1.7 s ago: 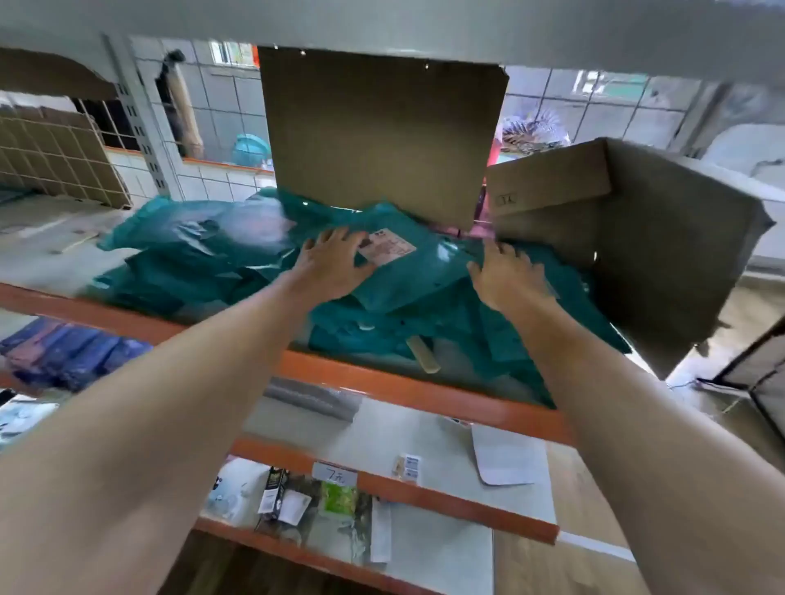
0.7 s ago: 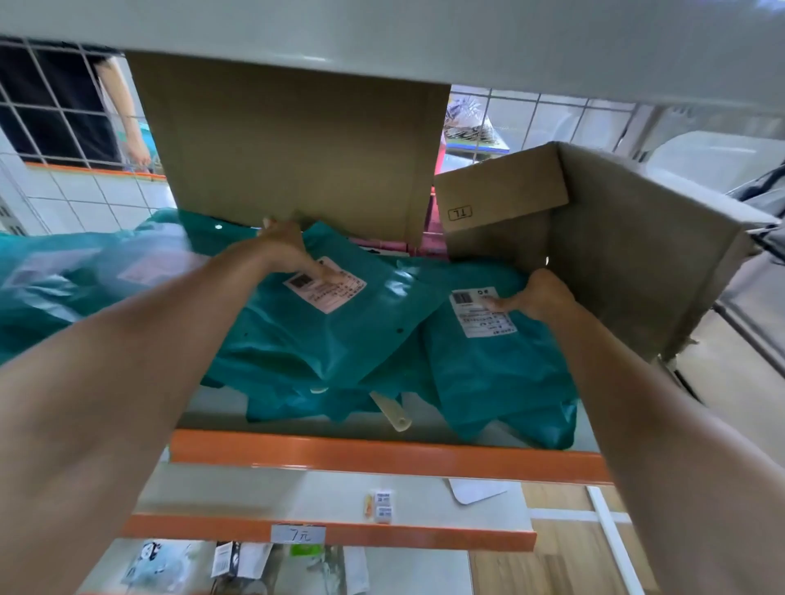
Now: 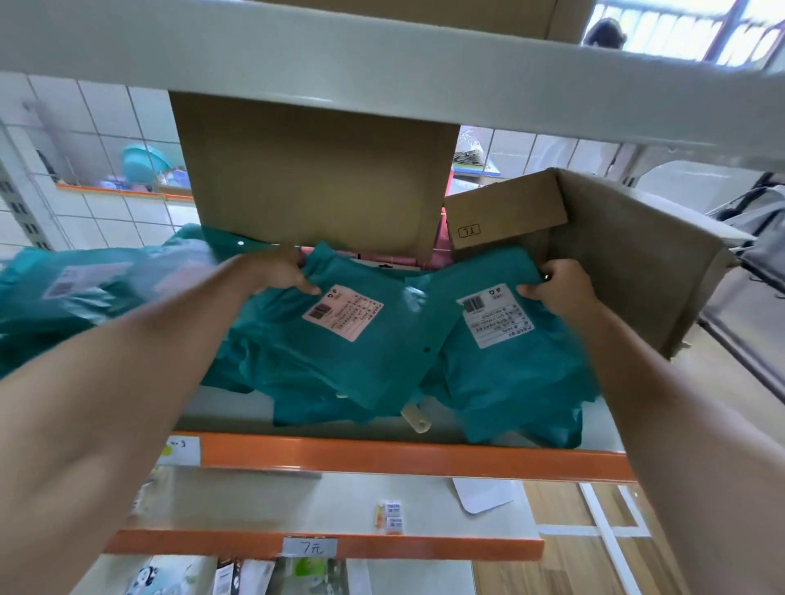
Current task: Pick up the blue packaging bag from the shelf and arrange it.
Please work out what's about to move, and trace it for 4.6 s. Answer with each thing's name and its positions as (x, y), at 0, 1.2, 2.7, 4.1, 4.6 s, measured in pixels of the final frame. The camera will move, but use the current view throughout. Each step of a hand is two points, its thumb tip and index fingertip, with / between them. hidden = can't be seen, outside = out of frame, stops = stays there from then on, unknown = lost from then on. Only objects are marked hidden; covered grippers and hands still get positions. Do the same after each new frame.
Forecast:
teal bag with pink label (sun-shaped orange mirror): (356, 325) (53, 511) outside outside outside
teal bag with white label (round mirror): (505, 337) (426, 424) outside outside outside
left hand: (319, 298)/(318, 283) (88, 362)/(81, 332) outside outside outside
right hand: (515, 289)/(529, 283) (381, 324)/(385, 277) outside outside outside

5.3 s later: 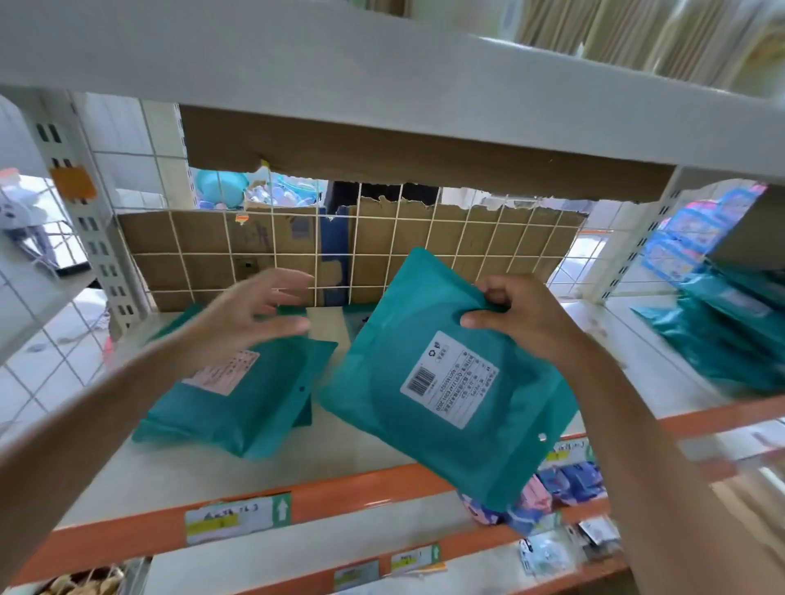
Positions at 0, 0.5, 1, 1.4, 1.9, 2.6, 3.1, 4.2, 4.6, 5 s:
teal bag with white label (round mirror): (451, 378) (440, 362) (430, 320) (433, 309) (438, 347) (416, 292) (425, 345) (429, 335) (426, 350) (424, 350)
left hand: (319, 329)/(322, 286) (386, 365)/(389, 325) (395, 325)/(367, 291) (357, 301)/(330, 271) (390, 335)/(389, 307) (387, 325)/(368, 303) (354, 298)/(340, 231) (375, 336)/(363, 317) (370, 346)/(356, 332) (359, 352)/(351, 335)
right hand: (456, 325)/(464, 311) (450, 307)/(462, 263) (441, 371)/(434, 329) (473, 329)/(482, 326) (482, 336)/(474, 323) (449, 350)/(472, 313) (508, 360)/(490, 307) (470, 390)/(465, 368) (469, 379)/(463, 358) (468, 373)/(466, 350)

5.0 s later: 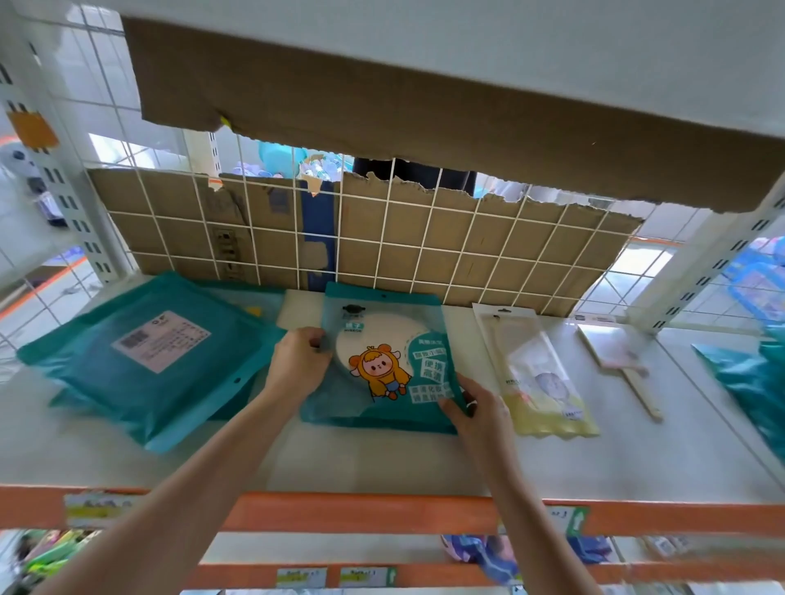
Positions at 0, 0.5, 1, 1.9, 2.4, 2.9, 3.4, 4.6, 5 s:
teal bag with pink label (sun-shaped orange mirror): (153, 356) (153, 356) (153, 356) (110, 336) (110, 266) (145, 276) (187, 306) (187, 349) (191, 348)
left hand: (321, 348)/(320, 328) (341, 346)/(333, 313) (237, 405)/(231, 356) (156, 377)/(154, 379) (38, 254)/(34, 224) (22, 119)/(28, 101) (60, 293)/(130, 264) (129, 311)/(129, 296) (129, 315)/(131, 294)
right hand: (441, 395)/(447, 366) (447, 387)/(458, 368) (381, 394)/(393, 344) (306, 427)/(318, 410) (224, 340)/(257, 269) (206, 317)/(198, 304) (237, 308)/(239, 300) (225, 398)/(249, 356) (226, 393)/(255, 354)

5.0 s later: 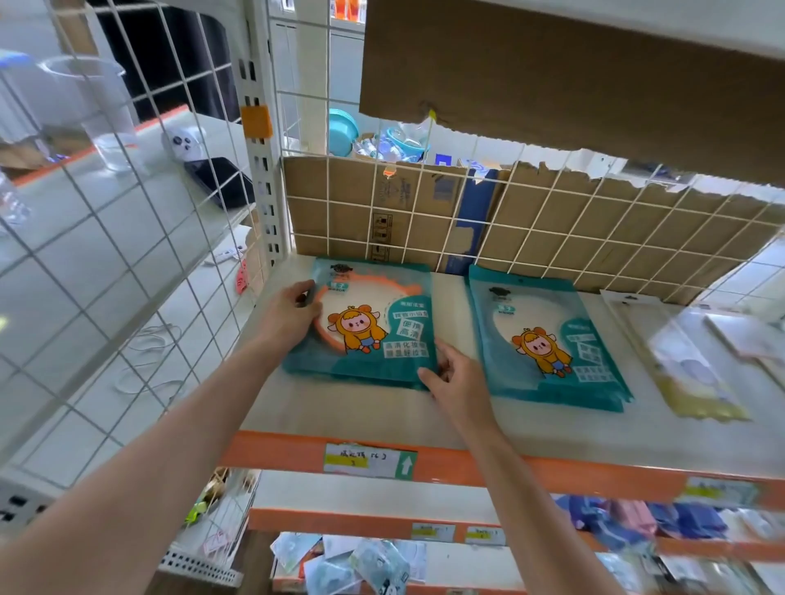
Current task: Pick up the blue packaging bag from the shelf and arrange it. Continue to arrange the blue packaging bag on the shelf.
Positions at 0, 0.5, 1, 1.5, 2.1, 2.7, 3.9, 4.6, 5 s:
teal bag with pink label (sun-shaped orange mirror): (365, 324) (380, 338) stops
left hand: (321, 293)/(312, 273) (354, 291)/(345, 251) (534, 355)/(537, 300) (755, 449)/(750, 390) outside outside outside outside outside
right hand: (415, 366)/(430, 332) (456, 348)/(470, 317) (595, 398)/(624, 341) outside outside outside outside outside outside

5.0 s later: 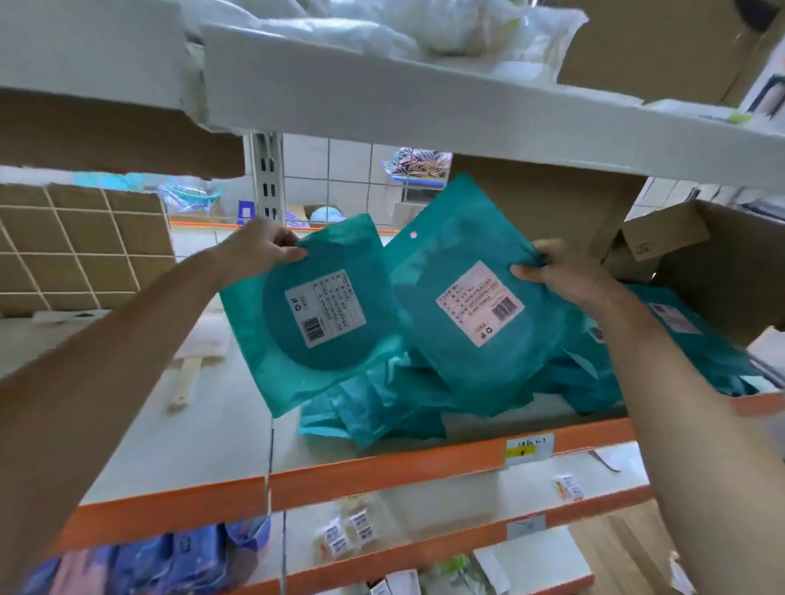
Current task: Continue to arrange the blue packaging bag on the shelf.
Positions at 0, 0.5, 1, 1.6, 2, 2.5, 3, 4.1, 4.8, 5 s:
teal bag with white label (round mirror), second: (319, 313) (180, 311) outside outside outside outside outside outside stops
teal bag with pink label (cat-ear orange mirror): (478, 298) (371, 331) (251, 360) outside outside outside outside outside outside outside
left hand: (308, 253)/(303, 260) (169, 246)/(173, 241) outside outside outside outside outside unknown
right hand: (510, 269)/(506, 268) (390, 283)/(399, 281) (267, 292)/(276, 281) outside outside outside outside outside outside outside

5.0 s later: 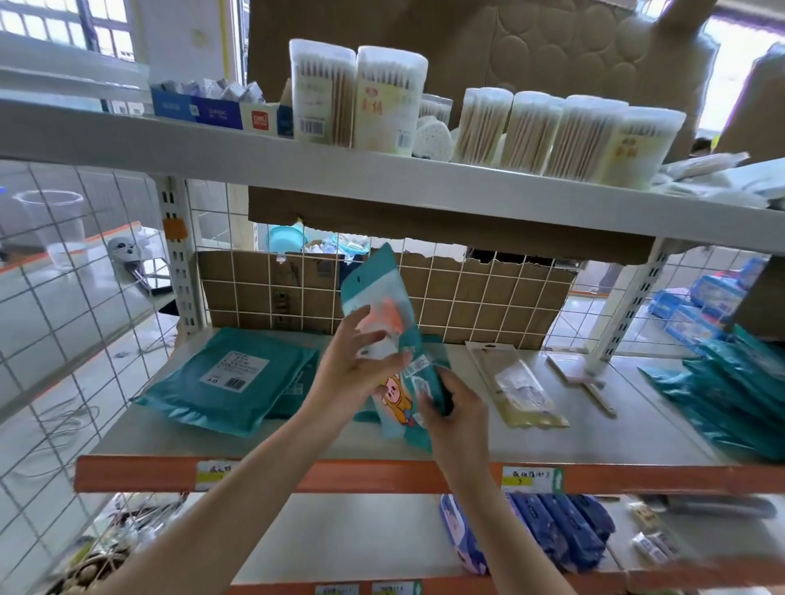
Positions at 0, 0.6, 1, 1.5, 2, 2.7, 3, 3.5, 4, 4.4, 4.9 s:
teal bag with white label (round mirror), second: (227, 379) (227, 379) (227, 379) (227, 379) (227, 379) (227, 379) (227, 379) (227, 379) (235, 378) (230, 349) (272, 315)
teal bag with pink label (cat-ear orange mirror): (392, 337) (395, 357) (408, 363) (406, 366) (403, 375) stops
left hand: (413, 353)/(378, 306) (347, 346)/(344, 320) (354, 363)/(356, 341) (358, 370)/(354, 350) (365, 370)/(355, 354) (378, 374)/(366, 349) (367, 357)/(359, 329) (226, 373)/(220, 345) (170, 400)/(167, 367) (154, 361)/(163, 332) (205, 319)/(222, 304)
right hand: (414, 385)/(413, 371) (433, 390)/(433, 374) (450, 391)/(450, 376) (443, 384)/(447, 376) (442, 390)/(454, 373) (444, 384)/(457, 371) (454, 373)/(468, 363) (320, 423)/(324, 384) (271, 417)/(252, 394) (282, 349)/(271, 341) (320, 288)/(319, 288)

